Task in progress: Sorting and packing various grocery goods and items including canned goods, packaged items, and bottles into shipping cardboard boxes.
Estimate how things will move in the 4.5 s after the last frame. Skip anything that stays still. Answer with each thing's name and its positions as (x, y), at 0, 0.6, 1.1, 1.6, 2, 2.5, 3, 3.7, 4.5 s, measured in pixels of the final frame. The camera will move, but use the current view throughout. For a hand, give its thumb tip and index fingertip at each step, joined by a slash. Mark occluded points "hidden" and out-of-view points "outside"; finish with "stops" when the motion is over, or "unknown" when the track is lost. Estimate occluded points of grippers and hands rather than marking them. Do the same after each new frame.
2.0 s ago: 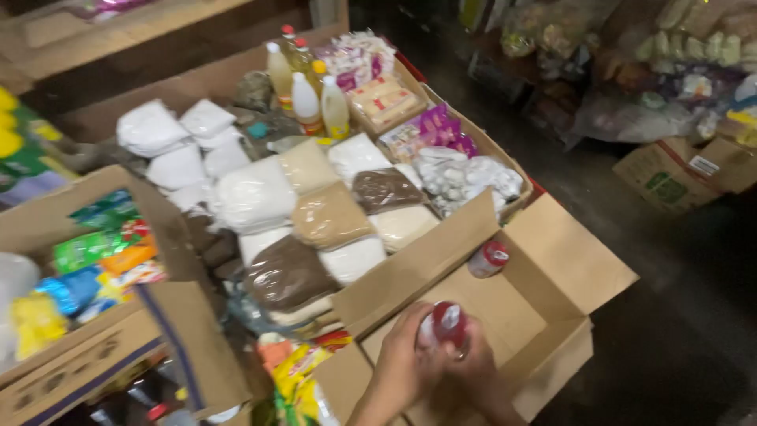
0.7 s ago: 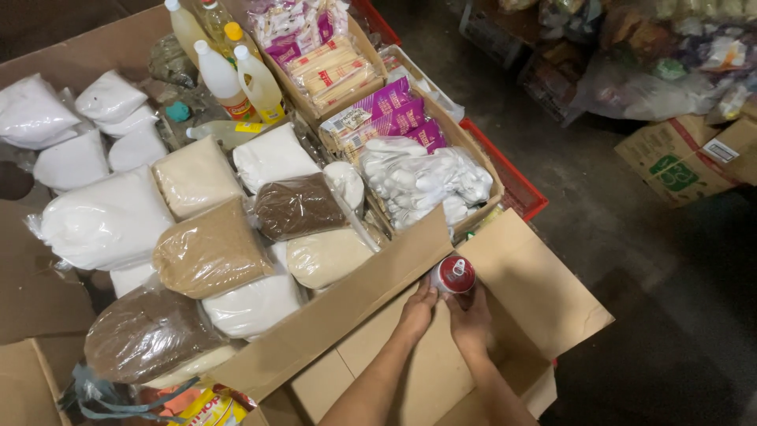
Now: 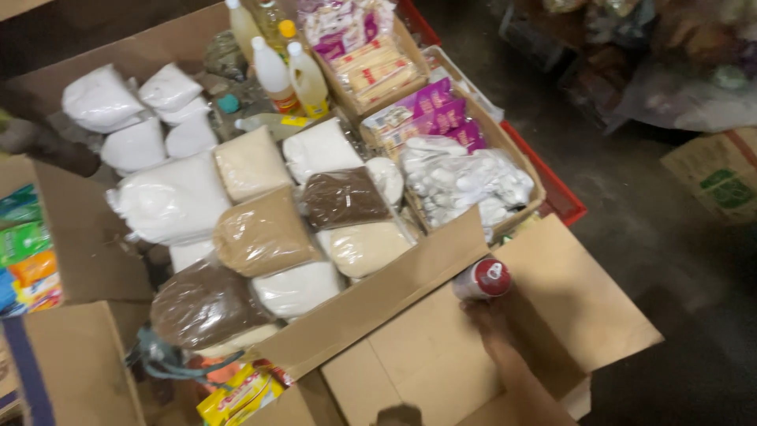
open plain cardboard box: (455, 349) (419, 371) (430, 365) (422, 370) (415, 374) (407, 360) stops
stacked small cans with red pull-tab lid: (487, 279) (487, 279) (487, 279) (478, 264) (488, 274) (470, 280) (462, 326) (322, 388) (318, 381)
small red-topped can with pale label: (465, 285) (465, 285) (465, 285) (449, 279) (459, 286) (442, 293) (433, 331) hidden hidden
left hand: (415, 407)/(408, 406) outside/(253, 423) outside unknown
right hand: (465, 306)/(477, 285) (493, 366)/(491, 346) (528, 344)/(553, 307) (450, 298)/(472, 282) (447, 291)/(491, 274) (434, 304)/(458, 284) (434, 314)/(441, 303) (319, 400)/(332, 370) (379, 401)/(378, 387)

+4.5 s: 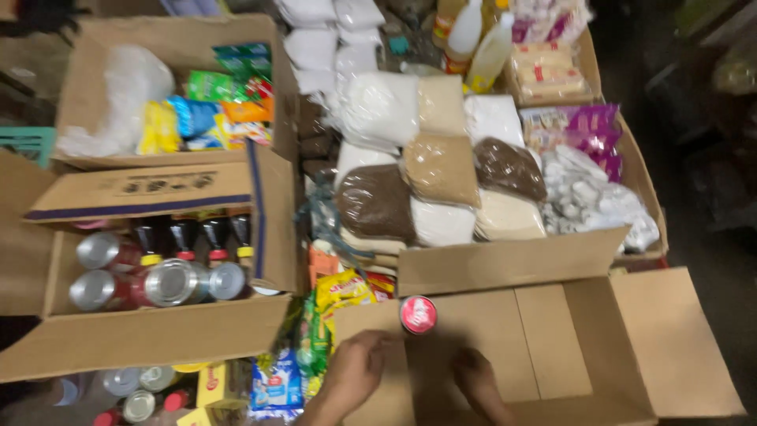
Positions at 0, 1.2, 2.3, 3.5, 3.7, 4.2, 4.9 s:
red evaporated milk can: (106, 251) (106, 251) (106, 251) (80, 254) (114, 247) (249, 308) (334, 334)
red evaporated milk can: (103, 290) (103, 290) (96, 292) (132, 355) (138, 367) (194, 406) outside
left hand: (377, 350)/(387, 336) (114, 321)/(112, 307) (94, 283)/(65, 261) (120, 384)/(108, 361) (111, 377)/(119, 343) (138, 416)/(204, 310) outside/(302, 356)
right hand: (455, 361)/(455, 350) (345, 355)/(346, 340) (187, 340)/(181, 329) (59, 273)/(36, 228) (69, 265)/(69, 206) (198, 310)/(215, 233) (334, 382)/(332, 273)

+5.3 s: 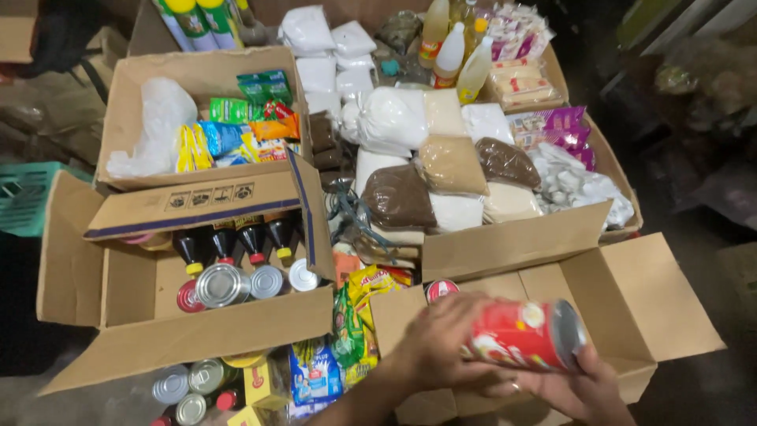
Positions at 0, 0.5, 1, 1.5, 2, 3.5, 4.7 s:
red evaporated milk can: (529, 336) (520, 339) (471, 332) (465, 341) (461, 341) (493, 366) (472, 377)
left hand: (502, 374)/(496, 302) (493, 363)/(485, 317) (459, 369)/(452, 341) (439, 327)/(430, 309) (445, 347)/(438, 323) (452, 367)/(454, 356) (438, 360)/(443, 357)
right hand: (593, 349)/(522, 312) (535, 347)/(498, 324) (472, 344)/(456, 318) (455, 342)/(447, 325) (458, 335)/(444, 325) (500, 373)/(473, 351) (466, 343)/(469, 321)

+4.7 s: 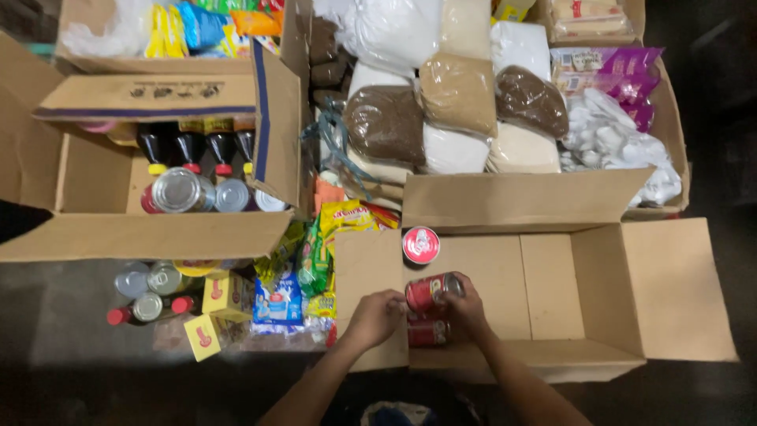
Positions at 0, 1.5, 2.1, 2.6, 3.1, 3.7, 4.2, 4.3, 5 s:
stacked small cans with red pull-tab lid: (420, 245) (424, 238) (485, 245) (500, 239) stops
red evaporated milk can: (434, 291) (416, 282) (416, 282) (416, 282) (416, 282) (416, 282) (416, 282) (416, 282) hidden
wide can with light blue label: (177, 191) (177, 191) (177, 191) (177, 191) (177, 191) (177, 191) (177, 191) (173, 153) (71, 100)
green and yellow pandan can: (270, 200) (270, 200) (270, 200) (270, 200) (270, 200) (270, 200) (270, 200) (264, 166) hidden
left hand: (398, 303)/(405, 301) (397, 300)/(403, 292) (390, 290)/(396, 291) (294, 290)/(300, 269) (27, 142)/(30, 131) outside (116, 171)/(115, 147) (167, 165)/(133, 128) (54, 97)/(60, 99)
right hand: (441, 295)/(451, 274) (402, 252)/(424, 231) (458, 258)/(474, 242) unknown

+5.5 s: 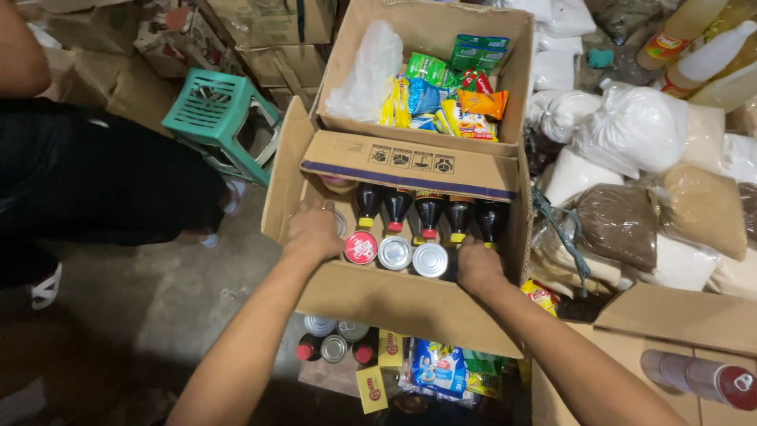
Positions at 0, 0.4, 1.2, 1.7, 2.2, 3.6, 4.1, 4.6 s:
wide can with light blue label: (331, 225) (329, 230) (325, 239) stops
green and yellow pandan can: hidden hidden (447, 269) (351, 270) (363, 281) hidden hidden (339, 345)
purple and white can: (431, 260) (431, 260) (430, 262) (430, 263) (429, 266) hidden hidden (410, 330)
left hand: (342, 244)/(327, 205) (342, 250)/(334, 206) (419, 248)/(445, 254) (324, 275)/(363, 260) (334, 292)/(366, 276) unknown
right hand: (467, 267)/(471, 245) (468, 274)/(475, 247) (472, 271)/(471, 225) (415, 279)/(443, 270) (419, 282)/(444, 271) (463, 381)/(431, 307) (444, 252)/(441, 231) (470, 315)/(454, 285)

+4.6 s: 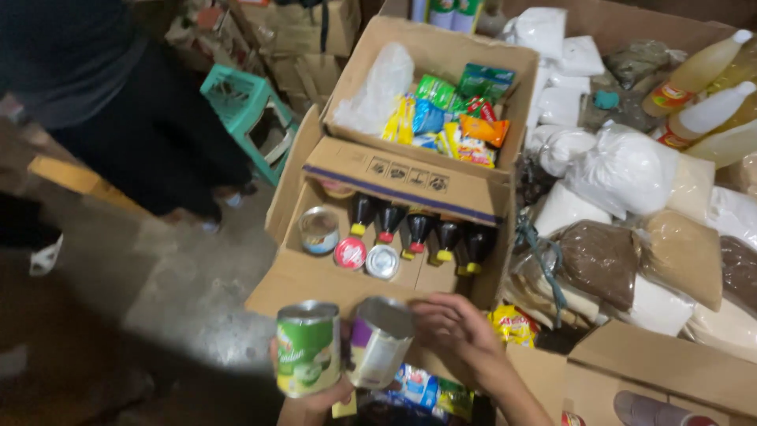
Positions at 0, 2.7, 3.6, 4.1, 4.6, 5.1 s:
green and yellow pandan can: (307, 349) hidden outside outside outside outside
purple and white can: (378, 343) hidden hidden hidden outside outside
right hand: (436, 335)/(425, 303) outside outside outside outside outside

